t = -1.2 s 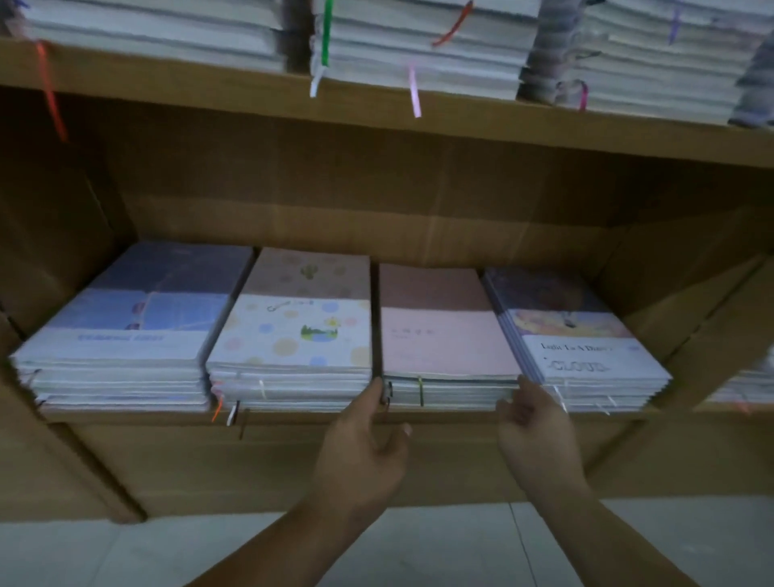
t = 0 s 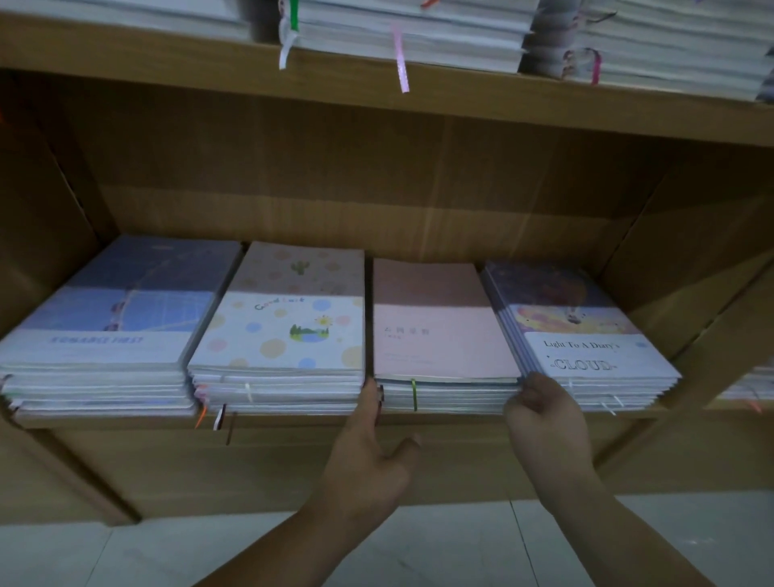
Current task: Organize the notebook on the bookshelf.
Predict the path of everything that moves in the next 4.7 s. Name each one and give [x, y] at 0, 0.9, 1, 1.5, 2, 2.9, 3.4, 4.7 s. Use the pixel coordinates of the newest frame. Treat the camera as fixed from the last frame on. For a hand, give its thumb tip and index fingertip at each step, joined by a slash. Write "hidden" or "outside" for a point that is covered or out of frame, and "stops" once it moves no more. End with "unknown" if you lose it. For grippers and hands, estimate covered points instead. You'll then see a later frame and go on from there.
left hand: [418, 433]/[370, 368] [384, 398]/[377, 365] [384, 392]/[375, 366] [385, 383]/[383, 369] [378, 412]/[374, 381] [421, 487]/[428, 444] [567, 423]/[536, 365] [594, 426]/[543, 352]
right hand: [518, 407]/[510, 392] [502, 385]/[510, 361] [495, 389]/[506, 362] [500, 388]/[514, 366] [501, 397]/[518, 409] [564, 393]/[570, 414] [619, 404]/[655, 378] [650, 402]/[655, 356]

